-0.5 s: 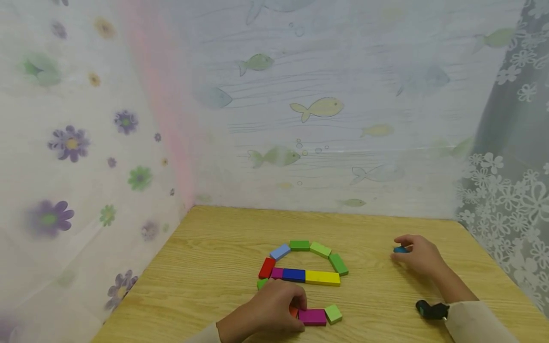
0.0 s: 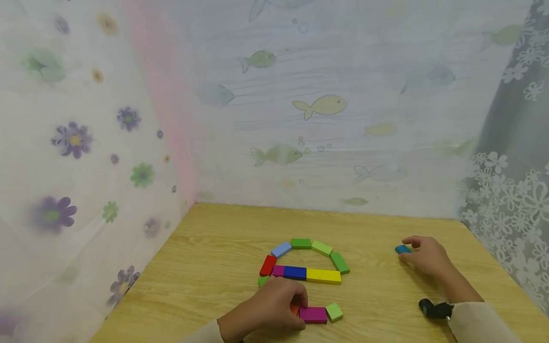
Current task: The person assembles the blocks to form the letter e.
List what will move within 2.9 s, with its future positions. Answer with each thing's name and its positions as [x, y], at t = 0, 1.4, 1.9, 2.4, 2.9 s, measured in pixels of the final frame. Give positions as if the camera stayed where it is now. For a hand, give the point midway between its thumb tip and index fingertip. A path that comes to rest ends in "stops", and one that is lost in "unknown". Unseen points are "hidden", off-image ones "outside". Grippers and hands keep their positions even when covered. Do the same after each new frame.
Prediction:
small teal-blue block: [403, 250] [390, 252] [374, 263] [360, 281] [347, 300]
right hand: [396, 247] [384, 253] [369, 264] [355, 282] [343, 300]

